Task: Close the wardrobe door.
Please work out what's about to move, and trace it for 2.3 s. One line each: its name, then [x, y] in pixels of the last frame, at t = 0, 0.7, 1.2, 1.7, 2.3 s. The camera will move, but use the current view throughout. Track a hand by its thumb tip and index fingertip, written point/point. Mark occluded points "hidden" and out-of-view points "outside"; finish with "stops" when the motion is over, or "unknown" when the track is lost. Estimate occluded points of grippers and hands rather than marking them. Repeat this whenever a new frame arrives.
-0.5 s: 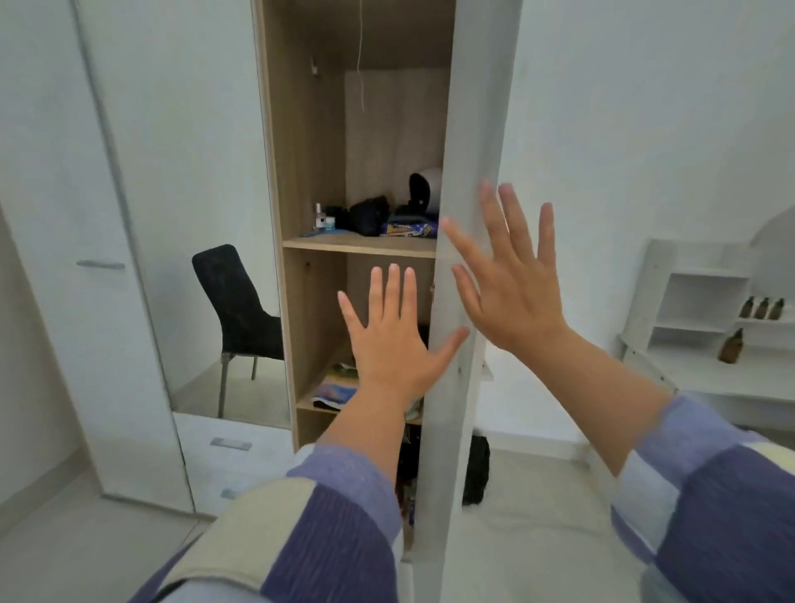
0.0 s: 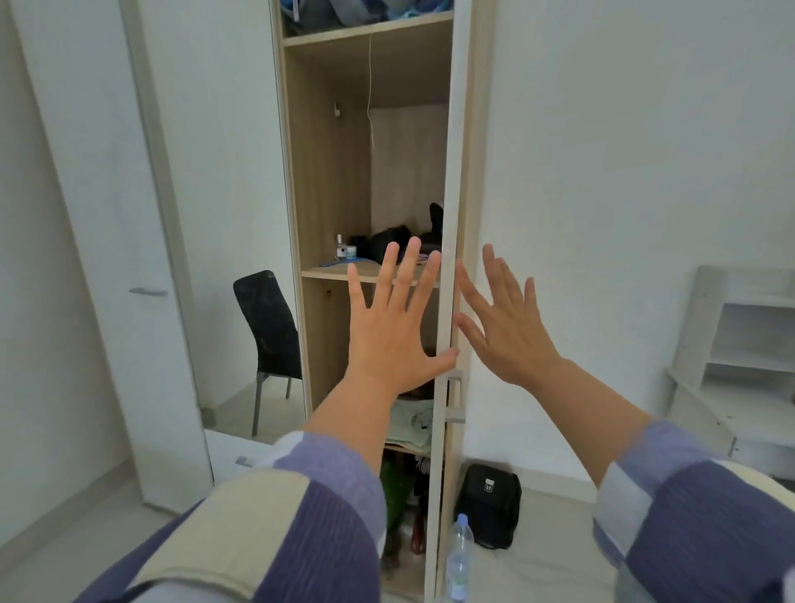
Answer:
white wardrobe door with metal handle: [450, 298] [354, 274] [348, 244] [369, 238] [379, 234]
left hand: [461, 339]/[433, 249] [284, 310]/[265, 247] [322, 285]/[297, 228] [332, 275]/[310, 223] [334, 268]/[318, 221]
right hand: [457, 310]/[462, 259] [305, 295]/[298, 254] [316, 266]/[332, 222] [328, 265]/[343, 227] [333, 264]/[343, 224]

